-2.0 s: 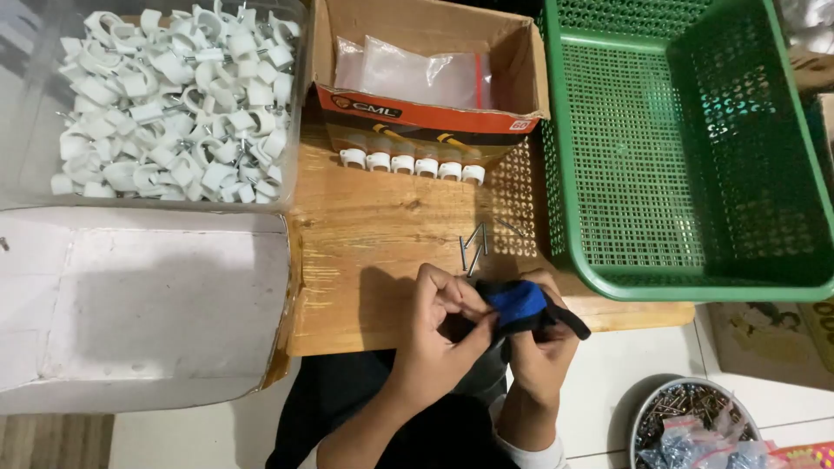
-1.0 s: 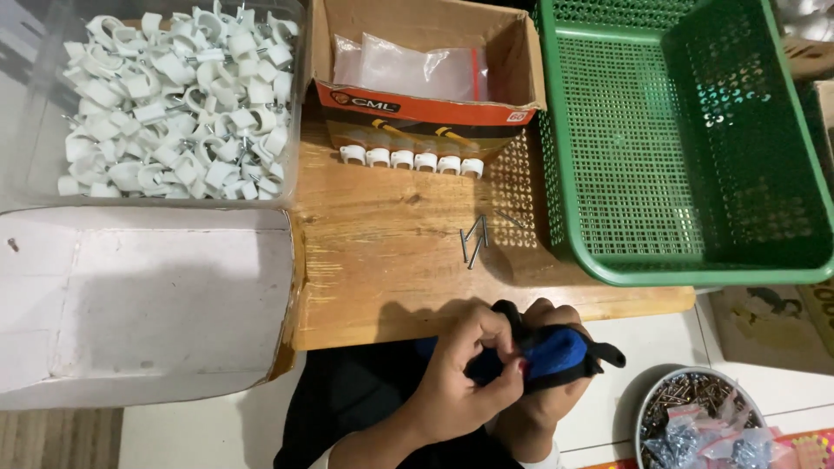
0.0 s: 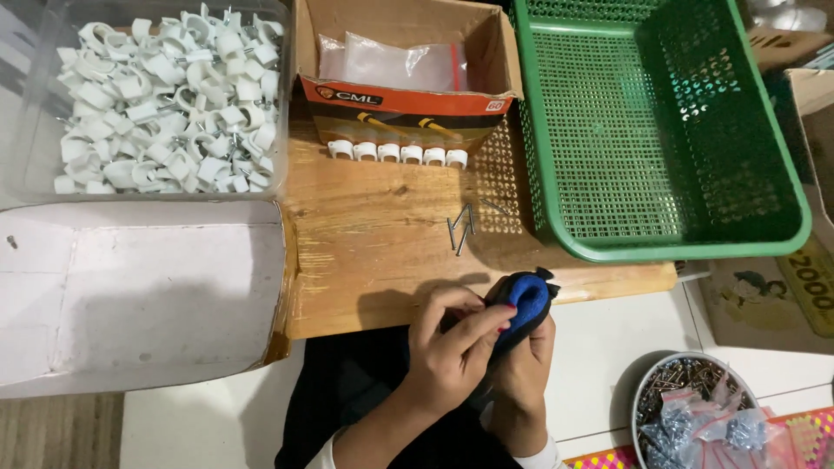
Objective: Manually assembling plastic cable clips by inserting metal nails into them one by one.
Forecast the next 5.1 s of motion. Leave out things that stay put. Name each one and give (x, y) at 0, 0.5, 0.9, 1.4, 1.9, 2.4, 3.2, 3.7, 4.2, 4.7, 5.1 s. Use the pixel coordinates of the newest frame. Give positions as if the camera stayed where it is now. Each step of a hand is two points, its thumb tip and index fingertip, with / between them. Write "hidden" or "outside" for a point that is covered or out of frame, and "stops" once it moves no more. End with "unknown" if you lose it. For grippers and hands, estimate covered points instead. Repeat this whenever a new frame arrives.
blue and grey padded cloth: (524, 305) (495, 316) (566, 336) (749, 239) (659, 230) stops
white plastic cable clip: (340, 149) (340, 149) (340, 149) (340, 149) (340, 149) (340, 149) (340, 149) (342, 150) (353, 173) (411, 177) (428, 195)
metal nail: hidden hidden (463, 339) (452, 296) (456, 290) (465, 263) (474, 241) (470, 242) (472, 241) (470, 235) (470, 178)
left hand: (500, 320)/(509, 309) (482, 321)/(484, 301) (452, 339)/(441, 337) (455, 292)/(442, 249) (461, 291)/(421, 220) (467, 260)/(421, 204) (399, 199)/(351, 145) (385, 189)/(351, 141) (355, 192)/(347, 172) (426, 189)/(397, 161) (431, 202)/(425, 182)
right hand: (504, 317)/(497, 305) (486, 330)/(499, 283) (591, 340)/(626, 301) outside (775, 116)/(774, 78) (464, 270)/(468, 257) (486, 239)/(478, 243) (481, 241)/(474, 244) (482, 240)/(478, 242) (484, 227)/(490, 217) (479, 171)/(483, 162)

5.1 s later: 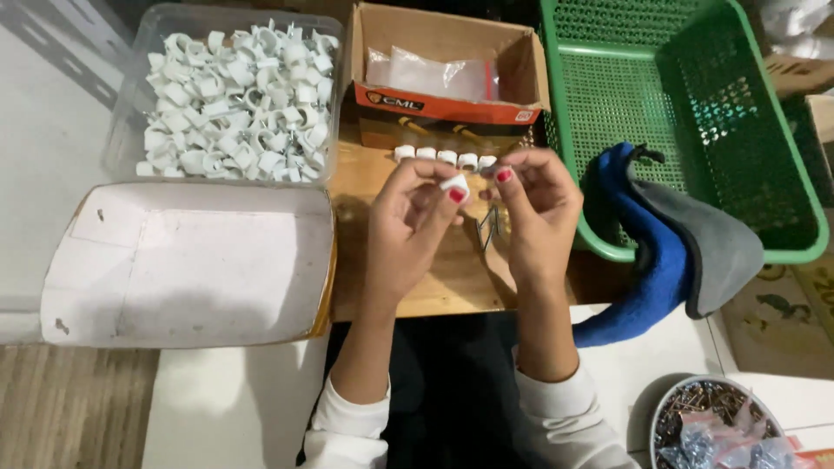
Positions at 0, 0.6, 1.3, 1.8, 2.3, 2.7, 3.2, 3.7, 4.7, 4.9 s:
white plastic cable clip: (455, 188) (453, 201) (459, 206) (456, 213) (450, 213) (460, 219) (469, 230) (467, 234) (418, 228) (421, 227)
metal nail: (493, 176) (478, 194) (478, 206) (476, 219) (476, 222) (481, 226) (487, 230) (479, 228) hidden hidden
left hand: (459, 192)/(454, 176) (455, 198)/(458, 180) (457, 201)/(462, 184) (464, 215)/(461, 196) (455, 212)/(451, 197) (464, 218)/(458, 202) (475, 241)/(471, 209) (471, 242)/(470, 211) (410, 226)/(382, 171) (410, 229)/(375, 171)
right hand: (501, 170)/(505, 162) (492, 191)/(497, 194) (481, 207)/(488, 213) (476, 215)/(474, 222) (475, 219)/(486, 216) (489, 219)/(478, 231) (495, 221)/(486, 235) (487, 225)/(481, 233) (416, 229)/(413, 223) (416, 222)/(415, 230)

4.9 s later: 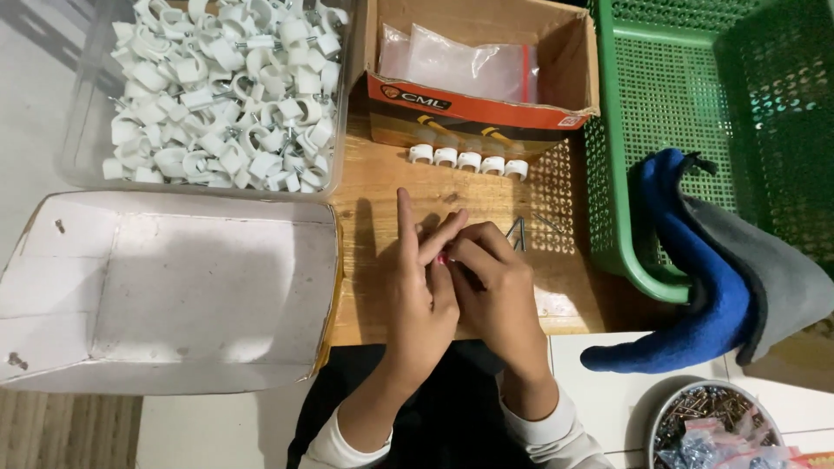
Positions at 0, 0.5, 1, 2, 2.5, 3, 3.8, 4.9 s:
white plastic cable clip: (448, 254) (458, 250) (468, 246) (470, 249) (479, 251) (462, 255) (464, 248) (405, 236)
metal nail: hidden hidden (480, 234) (482, 235) (490, 232) hidden hidden (393, 225)
left hand: (436, 259)/(398, 191) (431, 260)/(405, 198) (470, 264)/(461, 227) (474, 263)/(464, 231) (463, 259)/(468, 245) (429, 253)/(420, 227) (429, 258)/(419, 230) (420, 273)/(434, 289)
right hand: (444, 251)/(443, 264) (433, 253)/(438, 270) (471, 249)/(484, 219) (477, 246)/(485, 214) (484, 251)/(495, 222) (447, 254)/(441, 254) (453, 244)/(446, 246) (436, 194)/(433, 159)

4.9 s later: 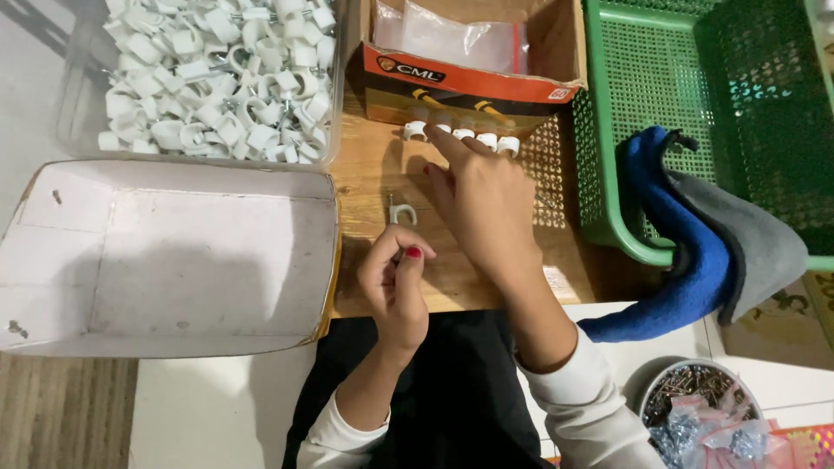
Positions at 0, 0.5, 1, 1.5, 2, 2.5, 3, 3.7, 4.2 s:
white plastic cable clip: (416, 130) (413, 148) (461, 234) (453, 234) (470, 238) (480, 245) (484, 248) stops
metal nail: hidden hidden (541, 203) (544, 209) (546, 214) (502, 246) stops
left hand: (420, 245)/(434, 261) (484, 301)/(468, 322) (459, 244)/(453, 225) (452, 243)/(444, 226) (468, 248)/(459, 232) (483, 256)/(477, 235) (489, 260)/(479, 242) (484, 269)/(477, 243) (490, 264)/(481, 238)
right hand: (433, 173)/(429, 138) (424, 166)/(424, 145) (461, 248)/(466, 231) (538, 218)/(542, 190) (539, 216)/(539, 213) (516, 240)/(506, 241) (510, 242)/(506, 236) (509, 246)/(507, 233) (504, 246)/(501, 232)

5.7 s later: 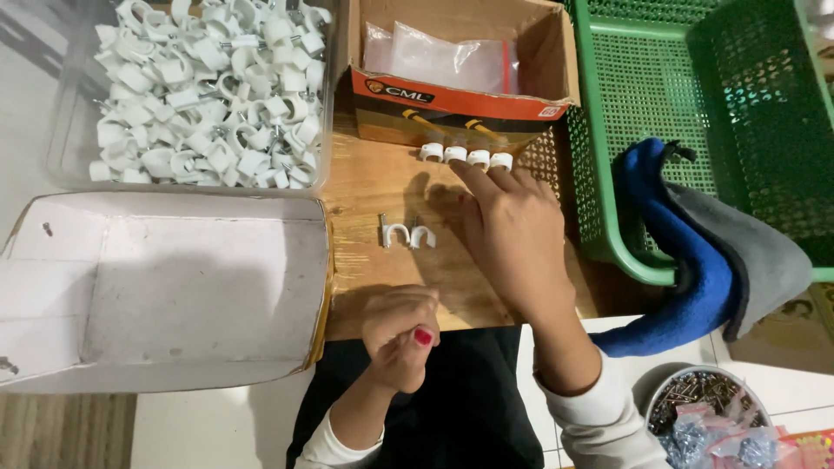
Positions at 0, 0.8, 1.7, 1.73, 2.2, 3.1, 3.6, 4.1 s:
white plastic cable clip: (431, 152) (430, 160) (488, 281) (485, 281) (464, 273) (469, 279) (479, 276) (483, 277)
metal nail: (510, 238) (510, 238) (510, 238) (510, 238) (510, 238) (520, 255) (502, 275) (505, 275)
left hand: (432, 328)/(425, 349) (420, 320)/(428, 341) (493, 289)/(491, 265) (489, 290)/(487, 265) (470, 284)/(467, 260) (475, 288)/(470, 268) (481, 279)/(483, 259) (487, 285)/(489, 267)
right hand: (469, 198)/(461, 163) (437, 179)/(443, 170) (501, 289)/(503, 275) (503, 281)/(503, 268) (497, 242)/(514, 213) (527, 269)/(523, 258) (515, 269)/(504, 267) (510, 271)/(513, 262)

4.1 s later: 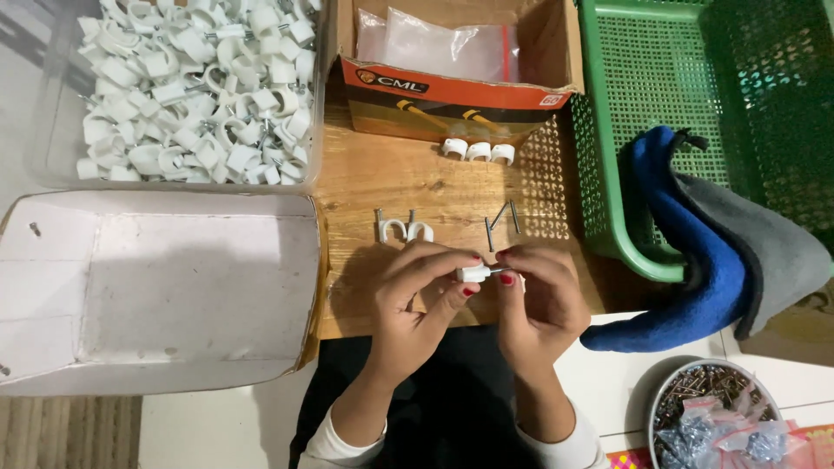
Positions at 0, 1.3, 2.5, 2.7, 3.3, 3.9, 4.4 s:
white plastic cable clip: (473, 274) (475, 272) (468, 272) (469, 272) (481, 274) (476, 285) (470, 291)
metal nail: (498, 271) (505, 270) (495, 267) (492, 266) (508, 266) (502, 283) (494, 289)
left hand: (478, 282)/(480, 263) (488, 274)/(488, 258) (476, 277)/(473, 254) (473, 280)/(474, 259) (478, 278)/(484, 266) (481, 300)/(475, 283) (469, 305)/(471, 286)
right hand: (504, 267)/(507, 257) (504, 270)/(515, 262) (498, 264)/(501, 258) (495, 265)/(498, 261) (514, 268)/(521, 256) (502, 282)/(526, 290) (494, 288)/(515, 301)

